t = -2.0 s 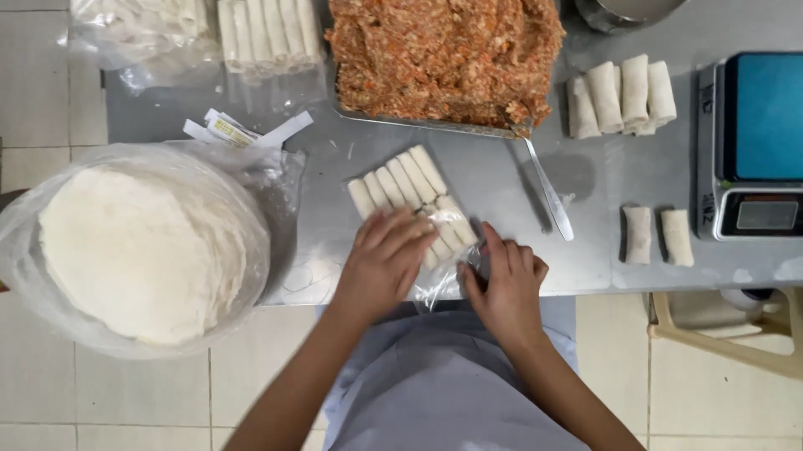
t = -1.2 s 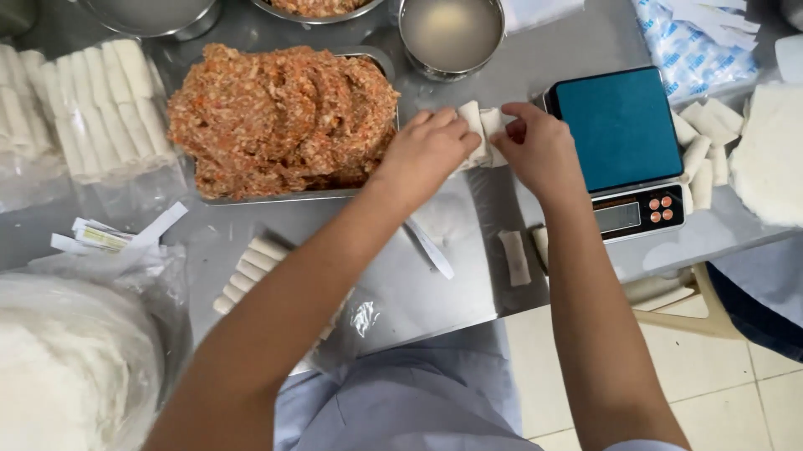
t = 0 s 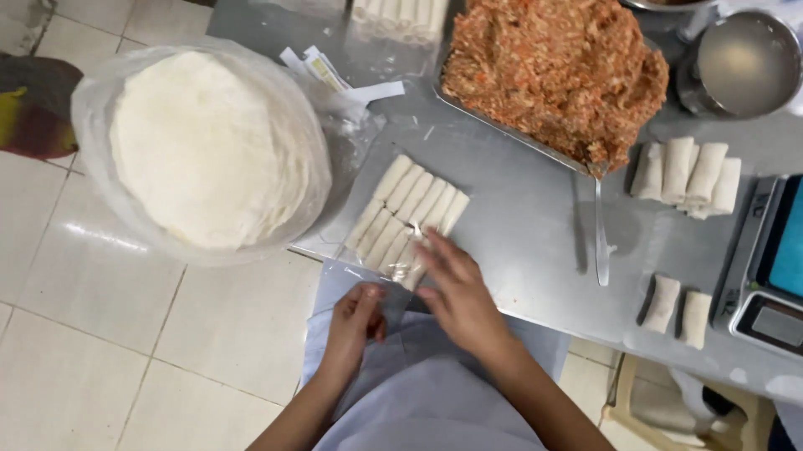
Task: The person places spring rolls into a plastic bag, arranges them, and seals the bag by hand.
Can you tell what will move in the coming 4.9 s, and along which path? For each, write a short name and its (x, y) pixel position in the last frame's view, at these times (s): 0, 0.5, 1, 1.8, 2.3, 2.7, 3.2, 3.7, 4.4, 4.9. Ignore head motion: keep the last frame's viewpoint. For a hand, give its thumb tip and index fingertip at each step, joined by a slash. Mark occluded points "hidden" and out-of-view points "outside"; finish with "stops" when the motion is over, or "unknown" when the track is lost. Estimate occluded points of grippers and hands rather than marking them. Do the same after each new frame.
clear plastic bag of spring rolls: (404, 223) (403, 221) (407, 217) outside stops
clear plastic bag: hidden hidden hidden hidden outside outside (475, 287) (502, 218) (603, 283) (542, 192)
left hand: (376, 291)/(386, 299) (375, 268)/(385, 297) (381, 269)/(380, 300) (358, 61)/(362, 93) (477, 267)/(473, 264) (488, 260)/(487, 241) (466, 253)/(466, 245) (481, 241)/(484, 239) (550, 374)/(551, 373) (551, 206)/(571, 163)
right hand: (423, 285)/(419, 247) (479, 279)/(466, 267) (476, 218)/(475, 187) (513, 259)/(506, 253) outside outside (516, 300)/(509, 297) (524, 281)/(517, 284) (590, 257)/(563, 216) (685, 280)/(732, 229)

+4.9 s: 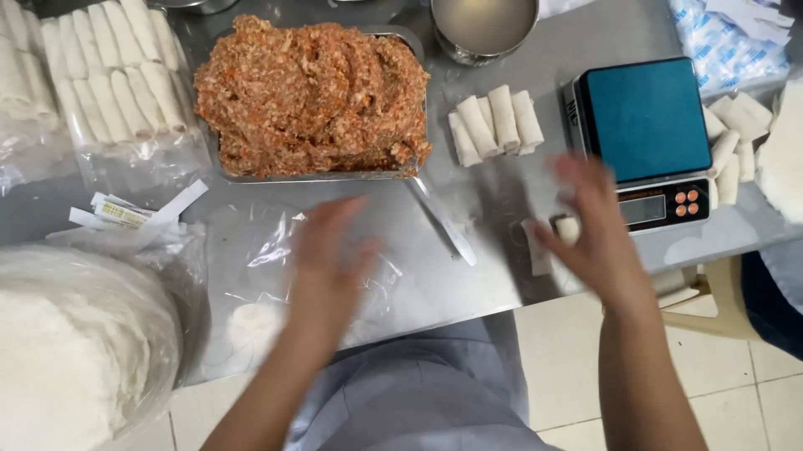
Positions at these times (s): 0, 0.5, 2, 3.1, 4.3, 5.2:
bunch of spring rolls: (496, 124) (517, 147) (388, 269) (481, 352) (410, 335) (415, 316)
left hand: (371, 237)/(360, 194) (511, 203)/(495, 122) (355, 282)/(366, 276) (397, 327)/(439, 310) (370, 333)/(365, 297) (373, 309)/(368, 274)
right hand: (529, 231)/(533, 173) (523, 189)/(517, 124) (421, 273)/(424, 227) (470, 337)/(459, 317) (386, 325)/(387, 301) (400, 308)/(402, 278)

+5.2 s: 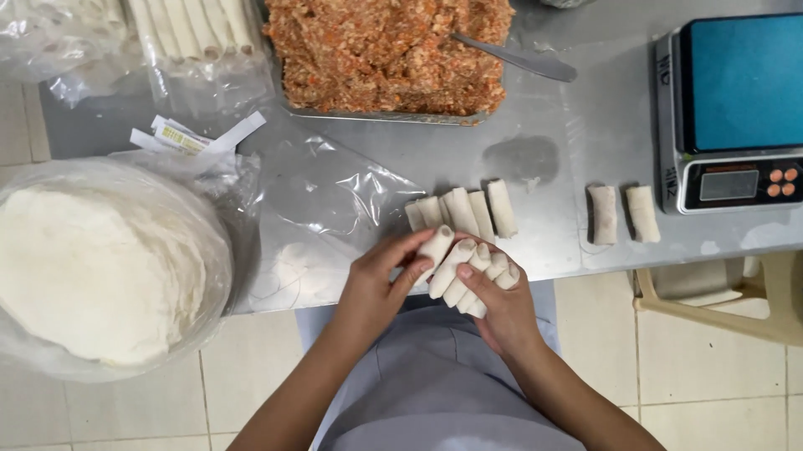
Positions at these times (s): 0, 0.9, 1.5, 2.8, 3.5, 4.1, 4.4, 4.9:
clear plastic bag: (339, 194) (339, 194) (339, 194) (306, 199) (311, 213) (319, 228) (312, 239) (351, 243)
bunch of spring rolls: (472, 276) (521, 280) (464, 329) (399, 195) (388, 295) (405, 277) (399, 274) (435, 256)
left hand: (431, 262)/(430, 227) (437, 224)/(427, 186) (434, 344)/(434, 263) (382, 303)/(366, 269) (326, 286)/(327, 288) (368, 308)/(381, 290) (381, 257)/(380, 243) (421, 267)/(434, 253)
right hand: (459, 265)/(460, 236) (521, 261)/(518, 252) (459, 332)/(466, 284) (392, 233)/(452, 166) (395, 337)/(408, 268) (400, 311)/(433, 249) (399, 303)/(421, 250) (428, 305)/(443, 236)

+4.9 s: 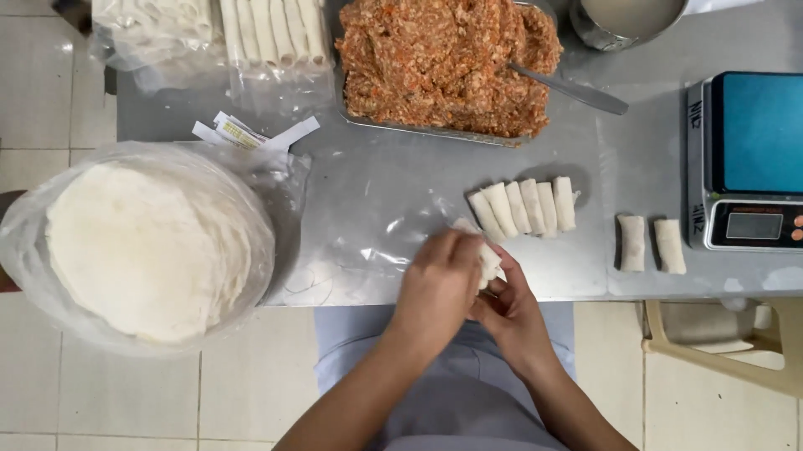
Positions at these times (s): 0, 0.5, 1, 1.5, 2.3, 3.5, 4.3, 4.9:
clear plastic bag: (401, 238) (421, 231) (383, 239) (368, 221) (379, 239) stops
bunch of spring rolls: (481, 257) (443, 256) (372, 231) (361, 207) (357, 220) stops
bunch of spring rolls: (523, 208) (523, 208) (523, 208) (523, 208) (532, 202) (532, 206) (512, 265) (566, 323)
left hand: (465, 266)/(481, 253) (492, 296)/(507, 277) (455, 319)/(467, 298) (448, 267)/(457, 256) (477, 226)/(493, 217) (486, 239)/(481, 227) (491, 278)/(494, 247) (536, 324)/(549, 291)
right hand: (467, 306)/(484, 242) (466, 285)/(476, 239) (413, 252)/(405, 210) (432, 276)/(418, 258) (575, 206)/(584, 186) (563, 306)/(550, 295) (525, 271)/(510, 228) (555, 315)/(544, 288)

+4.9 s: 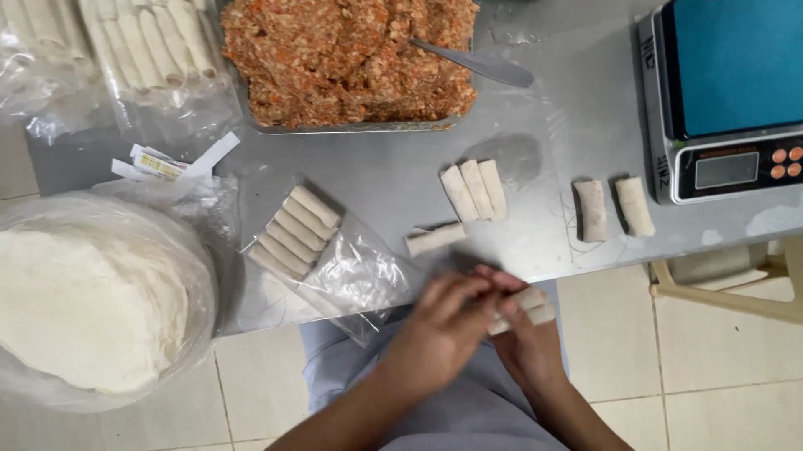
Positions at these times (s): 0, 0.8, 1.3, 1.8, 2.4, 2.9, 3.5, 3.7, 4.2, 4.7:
bunch of spring rolls: (522, 311) (514, 289) (513, 273) (522, 278) (503, 261) (506, 274) (565, 293) (516, 282) (435, 329) (343, 277)
left hand: (489, 317)/(496, 282) (467, 260)/(481, 245) (473, 229)/(472, 208) (473, 202)/(491, 192) (448, 236)/(454, 219) (469, 279)/(478, 248) (488, 234)/(488, 201) (452, 260)/(465, 231) (396, 374)/(381, 281) (297, 355)/(267, 248)
right hand: (507, 305)/(497, 276) (501, 281)/(493, 254) (498, 252)/(488, 239) (514, 258)/(511, 241) (490, 245)/(478, 225) (490, 263)/(487, 247) (564, 280)/(540, 261) (507, 274)/(501, 251) (415, 345)/(412, 272) (375, 317)/(407, 255)

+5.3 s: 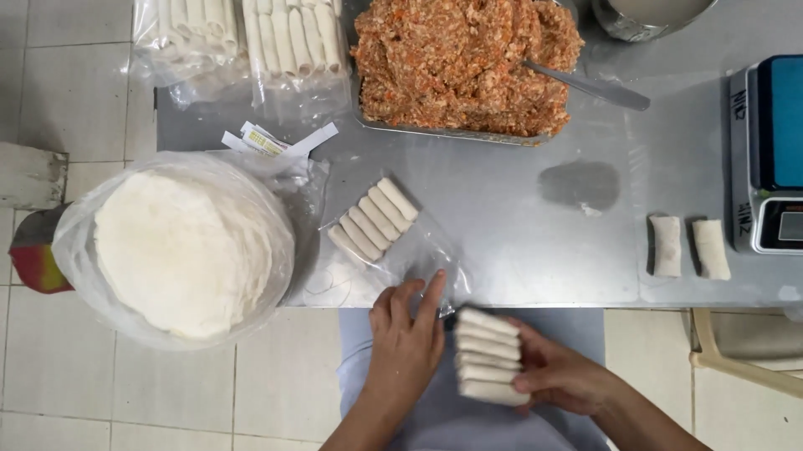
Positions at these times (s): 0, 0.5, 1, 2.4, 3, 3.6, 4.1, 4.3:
clear plastic bag: (395, 244) (424, 264) (436, 269) (409, 212) (420, 226) (411, 234) (398, 249) (400, 256)
bunch of spring rolls: (373, 220) (373, 220) (401, 252) (391, 190) (415, 187) (409, 205) (407, 211) (408, 223)
bunch of spring rolls: (489, 357) (490, 297) (483, 288) (421, 230) (420, 242) (412, 257) (388, 270) (395, 278)
left hand: (433, 321)/(441, 279) (474, 339)/(486, 319) (407, 253)/(400, 226) (459, 297)/(463, 243) (407, 289)/(384, 255) (380, 311)/(379, 290) (384, 324)/(395, 308) (382, 334)/(398, 329)
right hand: (515, 380)/(487, 319) (482, 336)/(514, 279) (492, 315)/(500, 270) (476, 260)/(475, 228) (430, 292)/(426, 243) (392, 305)/(402, 237) (370, 280)/(346, 234) (421, 234)/(406, 210)

